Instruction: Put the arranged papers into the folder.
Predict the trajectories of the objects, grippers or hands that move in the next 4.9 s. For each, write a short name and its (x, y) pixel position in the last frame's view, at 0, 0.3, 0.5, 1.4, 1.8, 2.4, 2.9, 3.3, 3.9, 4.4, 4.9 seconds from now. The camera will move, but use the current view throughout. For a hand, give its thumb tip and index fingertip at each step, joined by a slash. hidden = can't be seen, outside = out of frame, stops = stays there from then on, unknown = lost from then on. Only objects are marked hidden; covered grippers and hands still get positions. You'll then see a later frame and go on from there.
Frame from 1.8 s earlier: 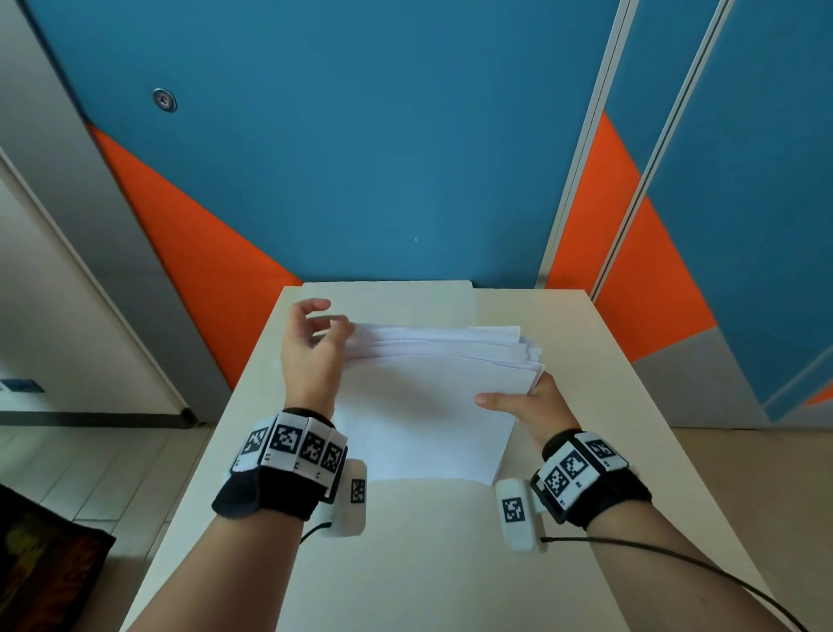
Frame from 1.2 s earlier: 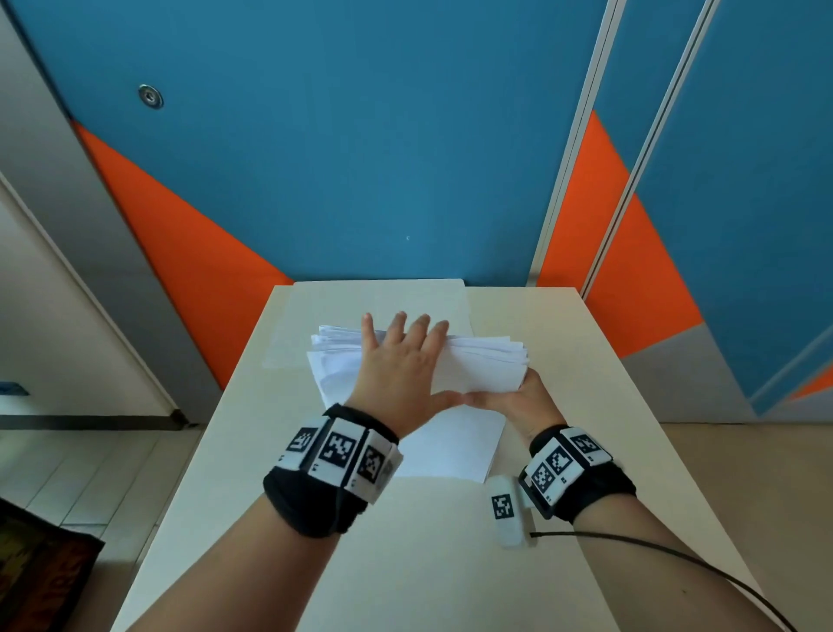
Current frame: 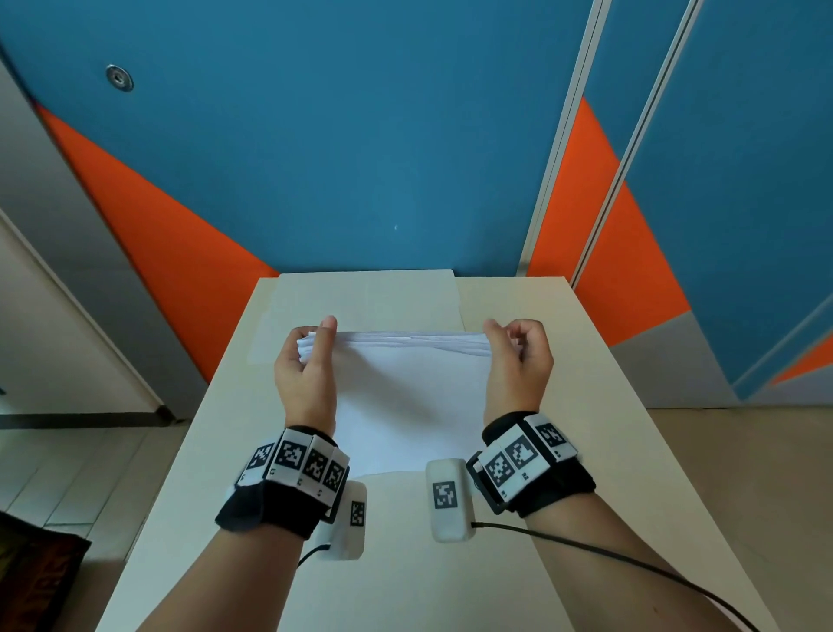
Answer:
stack of white papers: (410, 397) (415, 397) (410, 396) (417, 409) (375, 348) (422, 425) (414, 411) (415, 412) (412, 414) (414, 410) (410, 374)
left hand: (325, 317)/(328, 342) (325, 313)/(330, 339) (357, 368)/(335, 334) (380, 408)/(374, 381) (325, 363)/(330, 362) (337, 408)/(340, 374) (339, 396)/(340, 378) (344, 401)/(336, 376) (346, 408)/(340, 381) (344, 405)/(349, 400) (339, 411)/(347, 401)
right hand: (491, 323)/(503, 340) (517, 337)/(509, 329) (476, 345)/(506, 302) (453, 410)/(466, 381) (475, 395)/(477, 388) (487, 383)/(499, 370) (481, 386)/(493, 367) (500, 358)/(507, 359) (481, 395)/(522, 342) (476, 418)/(487, 402) (478, 384)/(475, 371)

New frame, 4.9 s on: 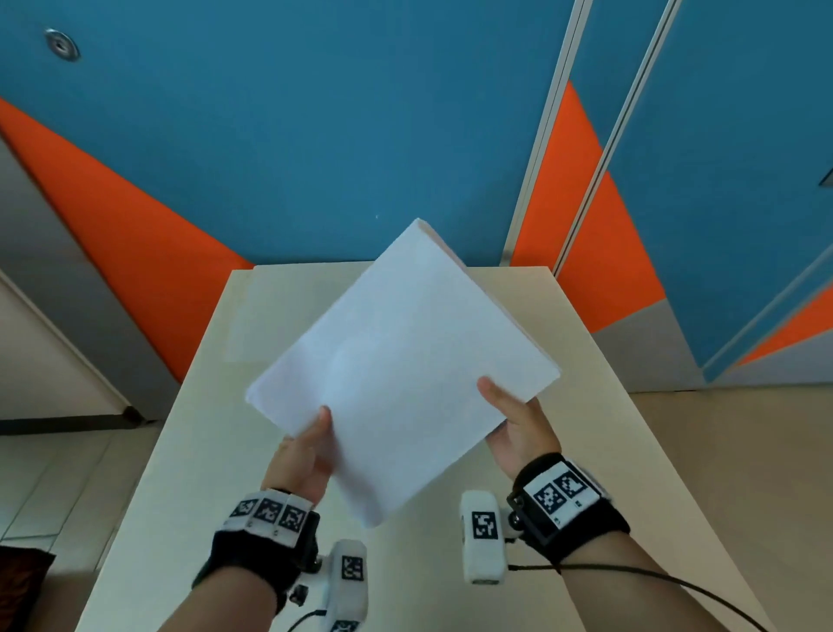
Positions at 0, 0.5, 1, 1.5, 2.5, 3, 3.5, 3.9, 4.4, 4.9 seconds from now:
stack of white papers: (401, 371) (428, 416) (451, 385) (459, 388) (421, 365) (425, 337) (425, 337) (421, 345) (432, 353) (449, 376)
translucent plastic folder: (289, 302) (289, 302) (289, 302) (289, 302) (289, 302) (289, 302) (289, 302) (336, 280) (338, 341) (340, 412)
left hand: (326, 412)/(333, 400) (371, 378)/(360, 347) (396, 365)/(392, 347) (377, 311)/(379, 340) (375, 369)/(378, 378) (331, 336)/(325, 358) (278, 341)/(219, 359) (268, 342)/(254, 356) (247, 407)/(232, 399) (220, 494)/(201, 483)
right hand: (476, 382)/(470, 367) (474, 373)/(474, 365) (498, 366)/(509, 341) (541, 316)/(542, 341) (461, 382)/(460, 378) (466, 353)/(464, 358) (465, 350)/(461, 351) (459, 355)/(458, 364) (465, 365)/(469, 370) (500, 395)/(494, 393)

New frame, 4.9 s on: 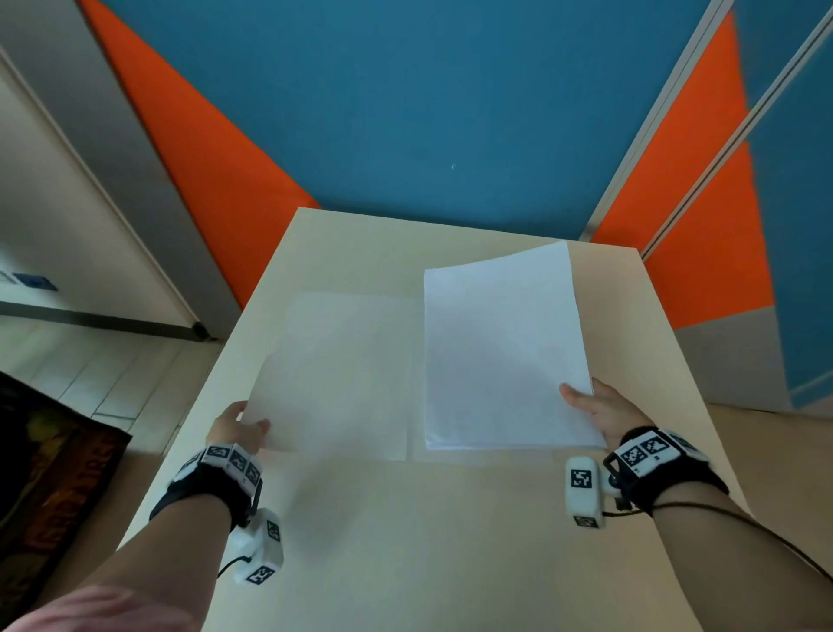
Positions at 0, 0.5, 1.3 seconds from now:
stack of white papers: (505, 354) (480, 375) (479, 376)
translucent plastic folder: (388, 375) (389, 372) (402, 354)
left hand: (265, 425)/(249, 410) (265, 422)/(249, 408) (300, 372)/(322, 372)
right hand: (560, 386)/(552, 382) (525, 400)/(524, 395) (544, 393)/(530, 375)

